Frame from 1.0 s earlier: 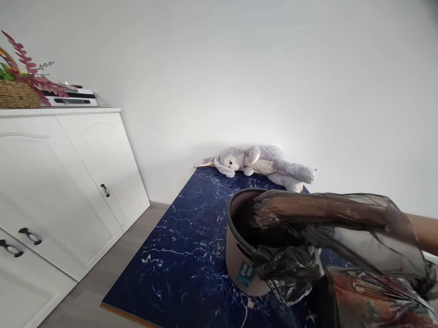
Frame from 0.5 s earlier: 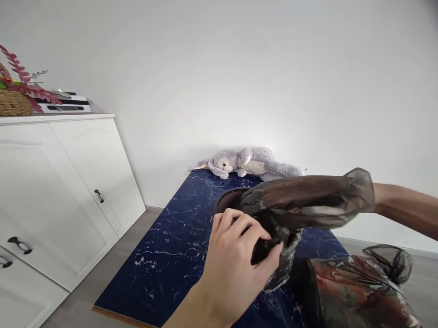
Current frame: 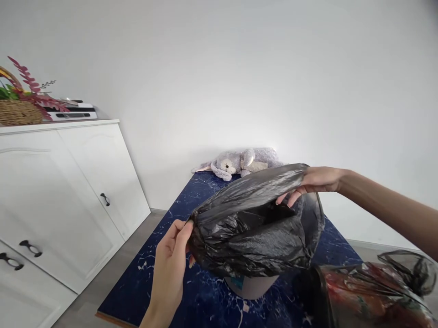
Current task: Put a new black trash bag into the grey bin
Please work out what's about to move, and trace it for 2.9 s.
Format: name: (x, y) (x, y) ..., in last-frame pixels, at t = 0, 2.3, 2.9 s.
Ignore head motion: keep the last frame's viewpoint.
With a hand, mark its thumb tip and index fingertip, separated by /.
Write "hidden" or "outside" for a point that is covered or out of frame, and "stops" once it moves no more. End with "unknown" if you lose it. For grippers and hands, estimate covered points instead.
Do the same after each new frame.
grey bin: (252, 278) (263, 255) (305, 214)
empty black trash bag: (255, 226) (263, 248) (307, 212)
left hand: (192, 220)/(189, 246) (217, 229)/(228, 226) (221, 237)/(226, 238)
right hand: (285, 184)/(273, 194) (277, 264)/(290, 255) (316, 212)/(323, 205)

